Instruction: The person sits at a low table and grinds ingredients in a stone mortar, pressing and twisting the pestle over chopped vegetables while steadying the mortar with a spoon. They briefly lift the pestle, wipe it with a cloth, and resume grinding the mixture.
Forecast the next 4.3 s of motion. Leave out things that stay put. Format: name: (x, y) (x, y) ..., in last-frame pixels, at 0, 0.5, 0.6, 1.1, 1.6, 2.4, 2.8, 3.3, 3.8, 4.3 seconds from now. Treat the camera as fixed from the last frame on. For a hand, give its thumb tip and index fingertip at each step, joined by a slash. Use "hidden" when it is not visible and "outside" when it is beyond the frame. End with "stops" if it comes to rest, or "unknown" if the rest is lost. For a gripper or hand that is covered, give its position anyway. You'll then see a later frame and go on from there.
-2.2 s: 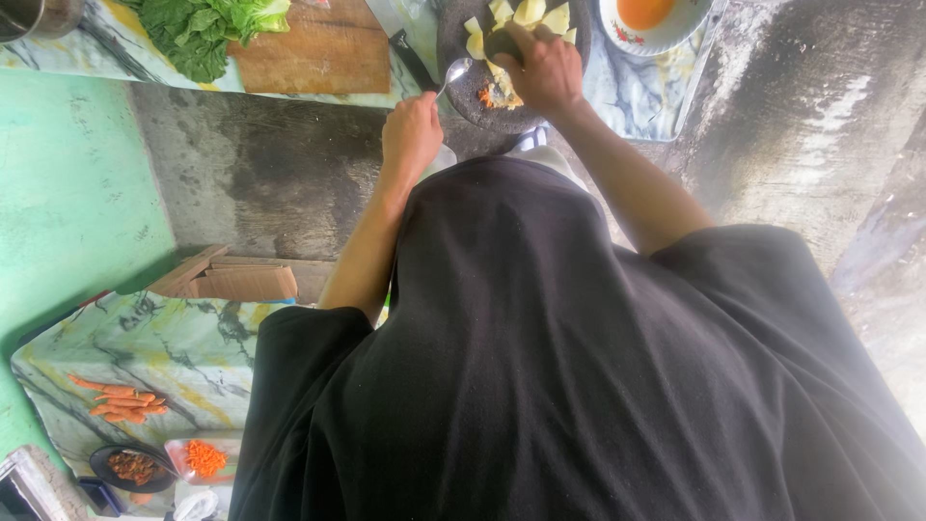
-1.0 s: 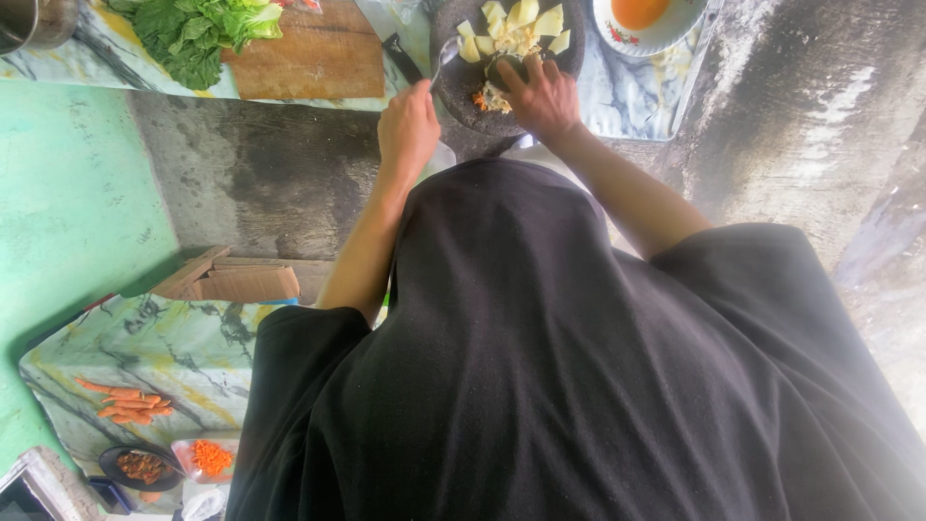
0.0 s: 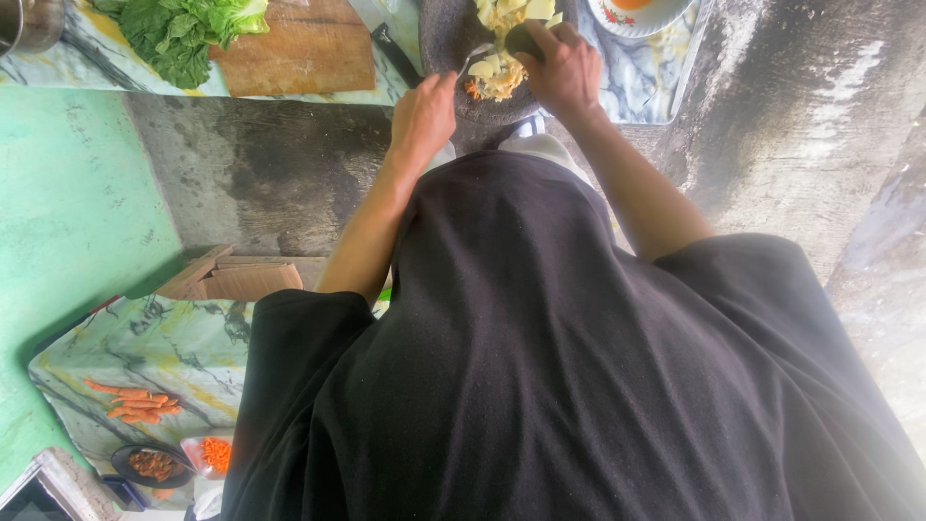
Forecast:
dark stone pestle: (527, 41) (517, 46) (513, 42) (511, 63) (518, 23) (492, 32) (484, 48) (493, 33) (486, 59) (488, 43)
metal spoon: (466, 64) (459, 56) (459, 55) (454, 57) (443, 59) stops
left hand: (448, 89)/(450, 72) (443, 90)/(441, 69) (440, 91)/(440, 71) (436, 92)/(436, 75) (426, 94)/(427, 77) stops
right hand: (520, 48)/(523, 20) (503, 63)/(501, 30) (505, 50)/(511, 19) (503, 75)/(501, 50) (505, 16)/(515, 3) (485, 39)/(484, 22) (483, 69)/(474, 33) (480, 42)/(499, 25) (487, 76)/(479, 43) (483, 57)/(487, 29)

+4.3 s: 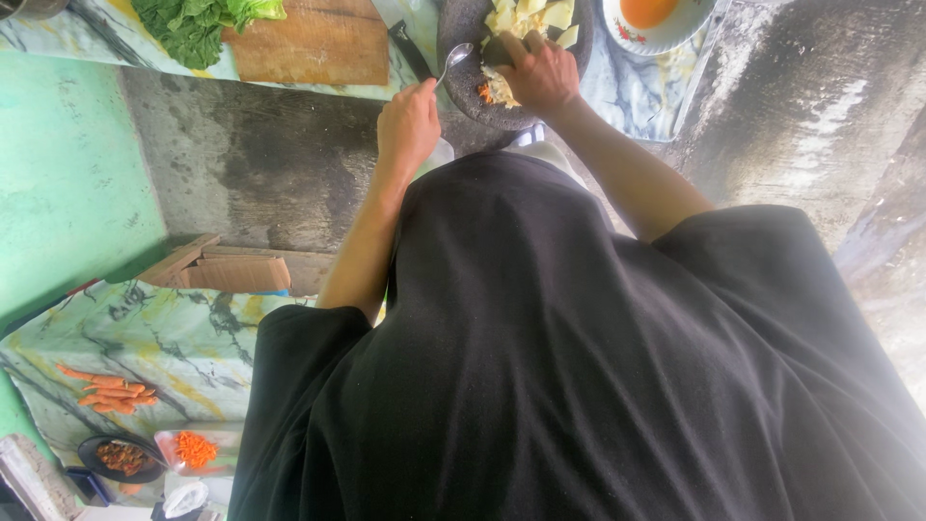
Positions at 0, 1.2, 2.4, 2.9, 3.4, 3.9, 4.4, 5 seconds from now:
dark stone pestle: (501, 51) (523, 38) (505, 50) (508, 52) (510, 61) outside (534, 39) (537, 51)
right hand: (494, 64)/(501, 38) (515, 34)/(525, 21) (497, 52)/(505, 34) (505, 62)/(510, 39) (504, 72)/(511, 44) outside (530, 47)/(535, 12) (537, 41)/(543, 30)

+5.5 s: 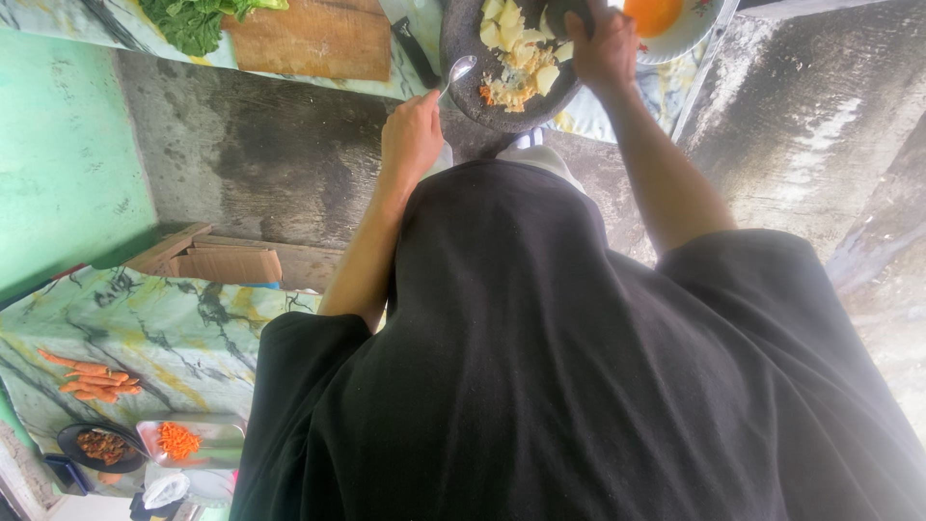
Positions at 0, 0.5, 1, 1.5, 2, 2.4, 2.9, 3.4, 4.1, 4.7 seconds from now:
dark stone pestle: (569, 17) (558, 33) (535, 46) (549, 21) (532, 25) (541, 9) (543, 18) (558, 70) (556, 100) (543, 111)
left hand: (436, 105)/(437, 91) (440, 103)/(443, 88) (441, 105)/(445, 90) (433, 101)/(434, 87) (442, 97)/(445, 83) (437, 97)/(438, 83) (439, 97)/(441, 84) (436, 93)/(439, 82) (435, 98)/(434, 71) (427, 91)/(428, 62)
right hand: (570, 10)/outside (550, 39)/(563, 8) (526, 59)/(526, 32) (542, 21)/outside (520, 40)/(518, 7) (534, 15)/outside (534, 24)/outside (562, 73)/(569, 48) (579, 94)/(555, 92) (564, 111)/(543, 103)

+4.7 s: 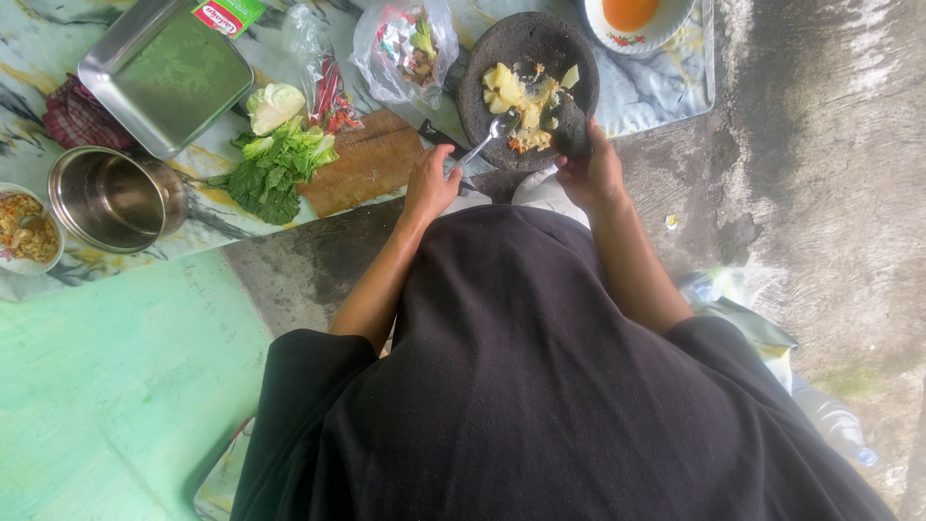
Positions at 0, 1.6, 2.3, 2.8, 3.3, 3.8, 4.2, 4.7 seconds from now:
dark stone pestle: (572, 129) (339, 155) (339, 193) (326, 166) (284, 170) (293, 175) (312, 183) (351, 164)
red checked cloth: (83, 116) (83, 116) (36, 186) outside (84, 221) (108, 222) (125, 225) (191, 253)
round steel pot: (114, 200) (114, 200) (114, 200) (114, 200) (114, 200) (114, 200) (122, 191) (188, 215)
right hand: (592, 120)/(569, 123) (364, 140)/(332, 148) (361, 187)/(341, 186) (348, 154)/(323, 158) (296, 150)/(281, 158) (306, 157)/(290, 163) (333, 167)/(311, 173) (376, 144)/(350, 151)

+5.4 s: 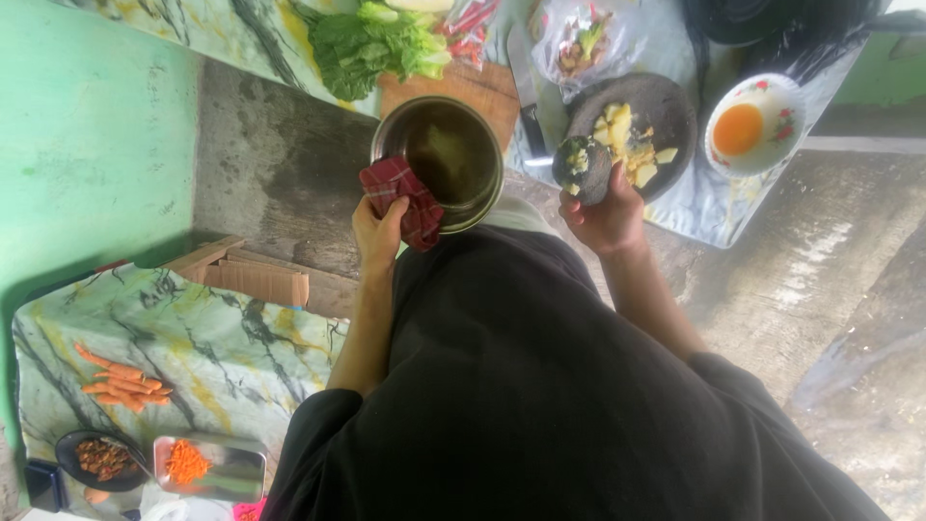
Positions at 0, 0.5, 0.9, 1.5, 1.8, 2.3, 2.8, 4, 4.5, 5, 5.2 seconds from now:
dark stone pestle: (583, 168) (609, 234) (623, 300) (676, 320) (736, 341) (670, 371) (632, 444) (608, 452) (631, 321) (641, 186) (639, 182)
red checked cloth: (404, 198) (437, 260) (462, 330) (510, 361) (572, 398) (616, 485) outside outside outside hidden hidden
round steel pot: (437, 164) (467, 221) (485, 288) (523, 314) (569, 348) (587, 440) outside outside outside hidden hidden
left hand: (402, 197)/(395, 192) (432, 251)/(424, 243) (454, 317)/(446, 306) (496, 344)/(485, 336) (556, 376)/(544, 368) (600, 463)/(589, 458) outside (582, 518)/outside (599, 343)/(586, 334) (512, 244)/(483, 213) (479, 220)/(452, 177)
right hand: (624, 165)/(581, 154) (654, 233)/(608, 218) (663, 297)/(617, 288) (721, 318)/(673, 296) (783, 338)/(722, 319) (694, 357)/(660, 358) (638, 436)/(618, 436) (610, 439)/(600, 449) (671, 315)/(617, 305) (673, 176)/(645, 169) (669, 183)/(647, 175)

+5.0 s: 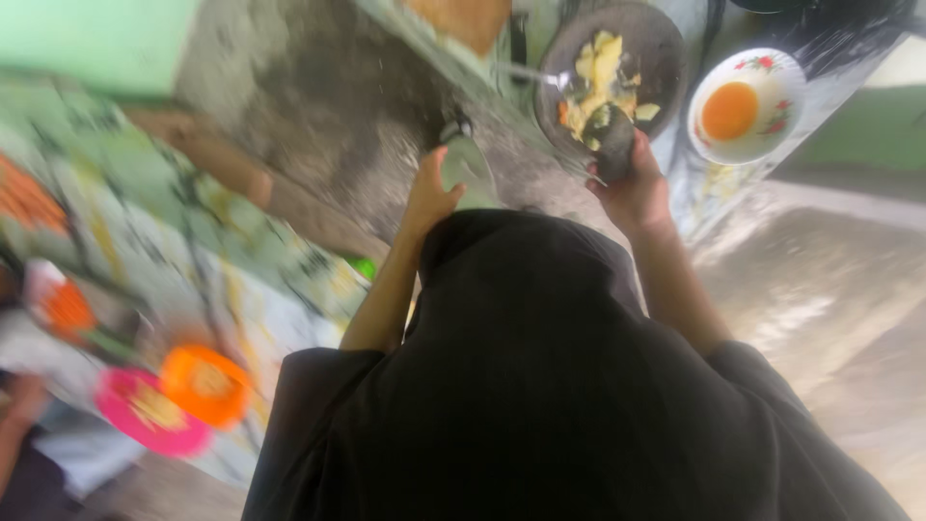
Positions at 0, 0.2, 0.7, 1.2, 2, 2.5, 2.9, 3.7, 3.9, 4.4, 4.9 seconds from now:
dark stone pestle: (611, 142) (611, 139) (616, 153) (641, 109) (640, 104) (626, 127) (620, 112) (607, 77) (591, 89) (582, 90) (583, 92)
left hand: (467, 180)/(446, 136) (441, 143)/(426, 89) (451, 79)/(444, 67) (516, 99)/(511, 81) (510, 95)/(502, 108) (495, 99)/(495, 107) (501, 99)/(493, 100) (492, 90)/(483, 96) (490, 92)/(483, 97) (492, 89)/(489, 98) (489, 101)/(483, 103)
right hand: (645, 136)/(620, 125) (640, 146)/(621, 134) (633, 159)/(632, 150) (637, 109)/(660, 97) (639, 99)/(649, 95) (616, 139)/(617, 114) unknown

